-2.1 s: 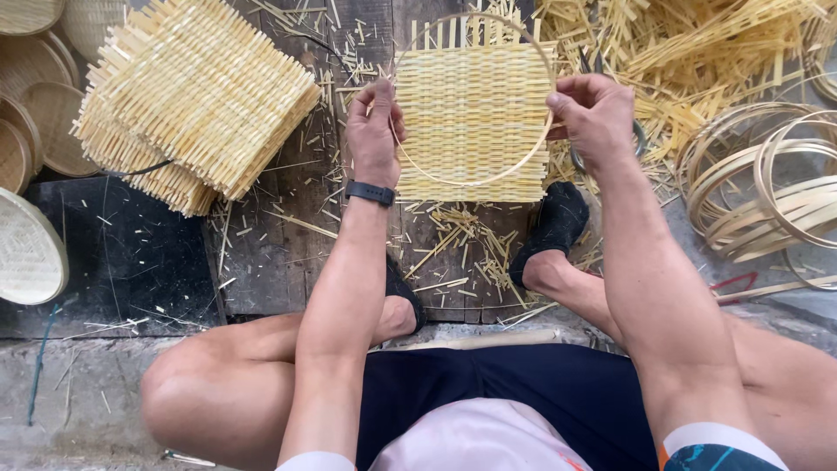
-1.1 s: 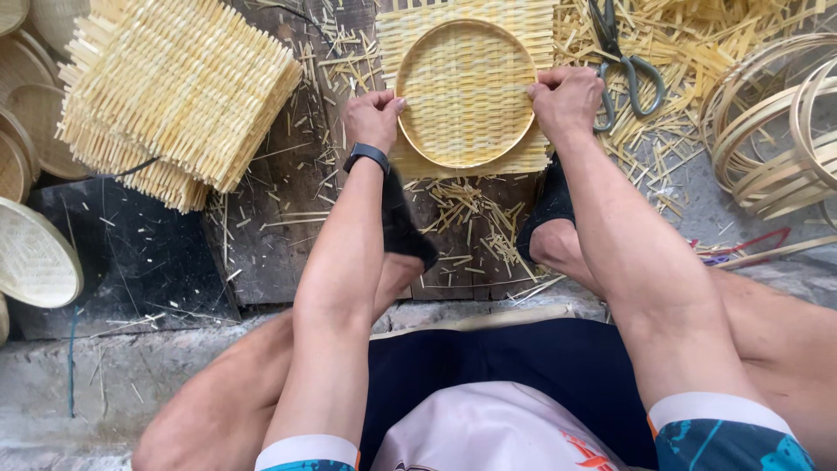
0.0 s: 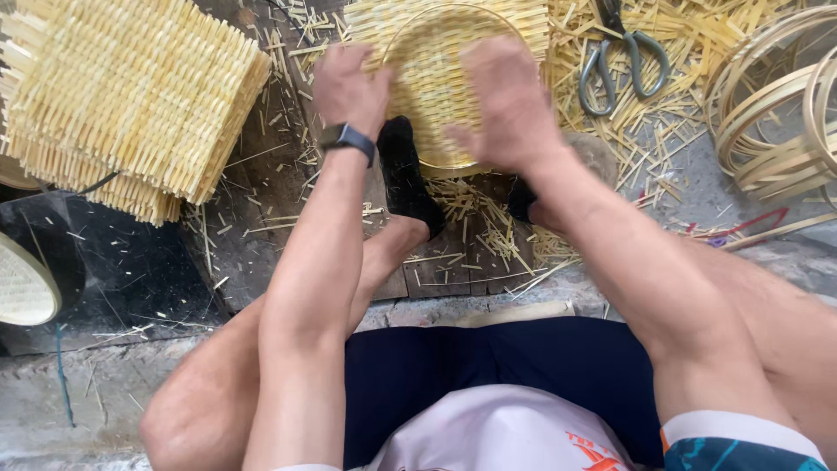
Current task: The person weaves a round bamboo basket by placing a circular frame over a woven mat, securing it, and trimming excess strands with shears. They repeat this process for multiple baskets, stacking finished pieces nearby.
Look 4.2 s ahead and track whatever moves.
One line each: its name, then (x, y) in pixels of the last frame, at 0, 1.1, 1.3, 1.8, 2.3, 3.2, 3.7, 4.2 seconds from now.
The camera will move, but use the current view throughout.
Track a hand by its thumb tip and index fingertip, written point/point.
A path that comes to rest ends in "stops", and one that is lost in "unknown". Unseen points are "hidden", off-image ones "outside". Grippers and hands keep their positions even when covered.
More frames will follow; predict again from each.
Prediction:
thin bamboo hoop: (455, 89) (452, 78) (453, 84) (446, 88) (443, 99) (443, 83) (488, 102) (487, 106)
woven bamboo mat: (452, 81) (452, 79) (453, 84) (446, 89) (441, 103) (440, 83) (484, 92) (486, 99)
left hand: (390, 71)/(374, 58) outside outside/(426, 17) outside/(419, 22) (373, 65)/(353, 72) (416, 78)/(395, 34) (449, 152)/(454, 149) (396, 118)/(392, 109)
right hand: (454, 129)/(471, 55) outside outside/(460, 8) outside/(459, 18) (382, 38)/(410, 42) (629, 38)/(649, 29) (518, 136)/(545, 56) (472, 135)/(480, 51)

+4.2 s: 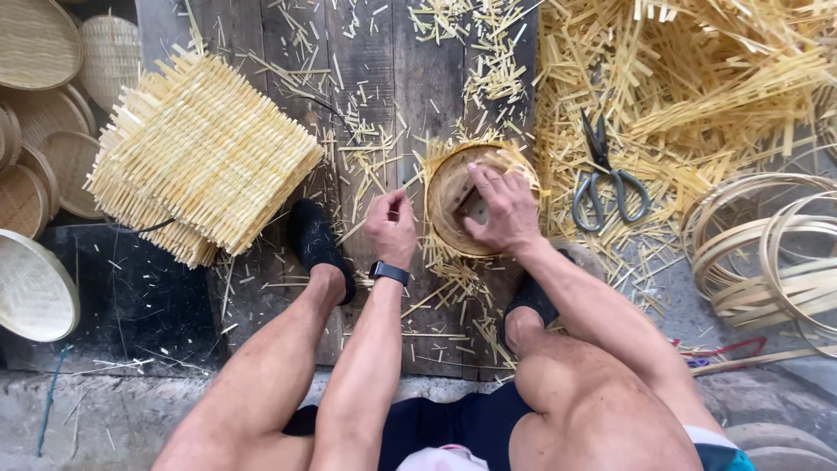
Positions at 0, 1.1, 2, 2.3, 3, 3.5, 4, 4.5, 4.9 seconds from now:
thin bamboo hoop: (479, 199) (476, 195) (468, 197) (466, 200) (451, 204) (453, 207) (473, 205) (483, 204) (486, 208)
woven bamboo mat: (479, 194) (476, 191) (470, 194) (463, 197) (455, 202) (454, 204) (474, 203) (482, 204) (484, 207)
round wooden mold with handle: (476, 200) (476, 196) (468, 199) (464, 203) (453, 205) (454, 207) (473, 206) (484, 206) (486, 210)
large metal shears: (603, 169) (606, 183) (615, 185) (545, 212) (605, 190) (517, 226) (554, 219) (545, 191) (538, 182)
left hand: (404, 198)/(402, 191) (506, 208)/(448, 174) (478, 233)/(462, 171) (481, 237)/(466, 174) (428, 221)/(457, 172) (462, 244)/(439, 178) (497, 228)/(452, 175) (493, 236)/(467, 173) (480, 241)/(490, 172)
right hand: (465, 220)/(475, 157) (590, 229)/(598, 218) (563, 210)/(563, 214) (528, 217)/(539, 230) (574, 204)/(580, 208) (493, 215)/(501, 241) (550, 237)/(576, 218) (553, 210)/(582, 200) (555, 203)/(571, 187)

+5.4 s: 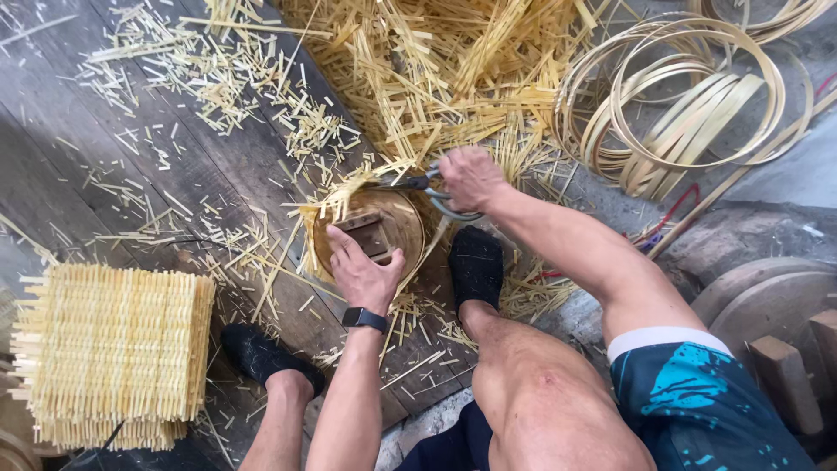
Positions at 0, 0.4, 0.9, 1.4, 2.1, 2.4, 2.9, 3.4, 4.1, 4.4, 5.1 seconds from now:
thin bamboo hoop: (369, 235) (376, 236) (378, 238) (372, 240) (378, 239) (380, 241) (379, 239) (379, 236) (387, 244) (379, 248) (388, 249)
woven bamboo mat: (366, 233) (374, 234) (376, 236) (369, 239) (376, 237) (378, 239) (378, 237) (378, 234) (387, 244) (379, 248) (388, 249)
round wooden mold with handle: (369, 237) (377, 237) (380, 239) (373, 241) (379, 240) (381, 242) (379, 240) (380, 238) (388, 245) (381, 248) (388, 251)
large metal shears: (424, 182) (427, 179) (432, 174) (432, 178) (436, 173) (413, 176) (423, 187) (431, 178) (413, 184) (429, 181) (484, 130)
left hand: (398, 253)/(325, 227) (399, 259)/(336, 216) (387, 276)/(359, 214) (407, 245)/(321, 237) (395, 277)/(353, 219) (391, 280)/(364, 215) (408, 246)/(332, 233) (410, 262)/(341, 221) (400, 286)/(379, 217) (406, 262)/(348, 222) (359, 222)/(331, 208)
right hand: (452, 181)/(459, 169) (457, 175)/(461, 170) (452, 173)/(474, 159) (461, 177)/(471, 157) (459, 173)/(468, 158) (441, 185)/(457, 157) (453, 194)/(470, 164) (460, 173)/(479, 162) (448, 188)/(453, 153) (460, 183)/(474, 160) (510, 157)/(524, 124)

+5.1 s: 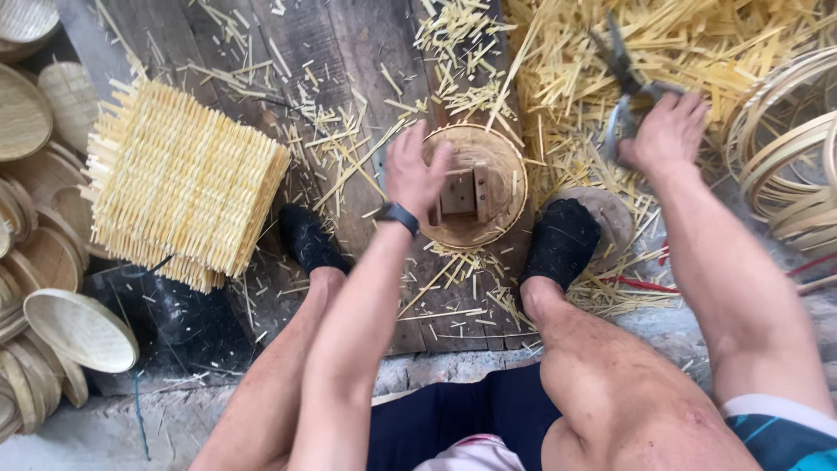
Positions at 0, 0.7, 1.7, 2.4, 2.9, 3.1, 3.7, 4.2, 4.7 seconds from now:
thin bamboo hoop: (467, 186) (479, 195) (468, 166) (472, 158) (458, 167) (460, 161) (313, 24) hidden hidden
woven bamboo mat: (467, 186) (479, 195) (468, 166) (469, 154) (454, 163) (455, 155) (313, 24) hidden hidden
round wooden mold with handle: (466, 188) (477, 198) (466, 165) (487, 164) (472, 178) (474, 176) (523, 177) (453, 172) (446, 160)
woven bamboo mat: (191, 177) (191, 177) (191, 177) (191, 177) (191, 177) (191, 177) (191, 177) (191, 177) (171, 167)
left hand: (448, 145)/(423, 118) (463, 131)/(460, 130) (442, 218)/(448, 217) (444, 213)/(433, 191) (444, 180)/(443, 158) (414, 165)/(428, 147) (326, 131)/(344, 136) (407, 164)/(410, 158) (251, 191)/(236, 184)
right hand: (636, 131)/(675, 98) (523, 168)/(533, 170) (520, 197)/(515, 196) (503, 187)/(514, 144) (488, 192)/(489, 159) (491, 193)/(496, 163) (570, 191)/(545, 157) (514, 154)/(493, 149) (508, 166)/(502, 167)

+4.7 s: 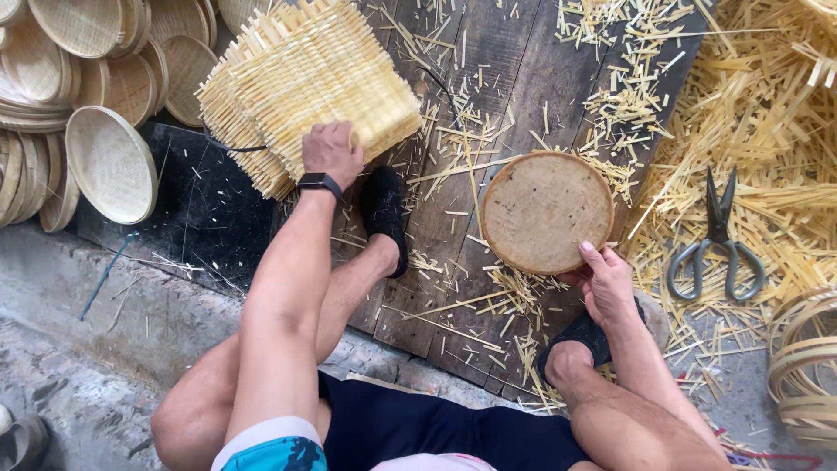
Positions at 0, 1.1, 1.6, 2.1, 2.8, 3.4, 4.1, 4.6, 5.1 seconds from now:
woven bamboo mat: (324, 86) (553, 199) (555, 196) (542, 215) stops
thin bamboo hoop: hidden hidden outside outside outside (571, 235) (559, 251) (537, 214) (535, 215)
left hand: (358, 145)/(349, 132) (479, 202)/(470, 195) (472, 195)/(463, 176) (446, 156)/(402, 135) (633, 254)/(661, 216) (481, 178)/(500, 204) (478, 192)/(497, 210) (464, 184)/(470, 182) (475, 200)/(470, 192)
right hand: (588, 245)/(579, 243) (600, 238)/(607, 235) outside outside (664, 336)/(681, 332) (721, 192)/(690, 231) (667, 210)/(645, 238) (618, 225)/(622, 218) (601, 226)/(610, 219)

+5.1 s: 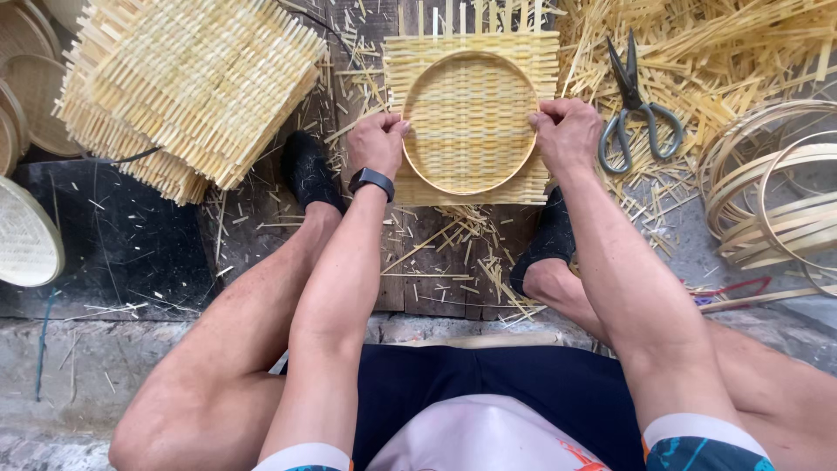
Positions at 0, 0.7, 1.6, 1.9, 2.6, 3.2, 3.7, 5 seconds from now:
woven bamboo mat: (471, 115) (471, 115) (469, 112) (475, 117) (476, 115) (474, 128) (476, 136) (523, 114)
thin bamboo hoop: (469, 123) (474, 130) (472, 132) (476, 138) (477, 137) (472, 148) (470, 151) (507, 113)
left hand: (406, 123)/(398, 116) (409, 130)/(403, 128) (455, 83)/(445, 70) (458, 77)/(455, 78) (459, 76)/(458, 77) (462, 78)/(455, 89) (441, 90)/(415, 65) (499, 170)/(510, 167)
right hand: (535, 116)/(543, 107) (538, 122)/(545, 111) (442, 209)/(441, 137) (441, 209)/(438, 152) (439, 206)/(438, 154) (488, 80)/(486, 93) (438, 73)/(447, 89) (659, 137)/(667, 126)

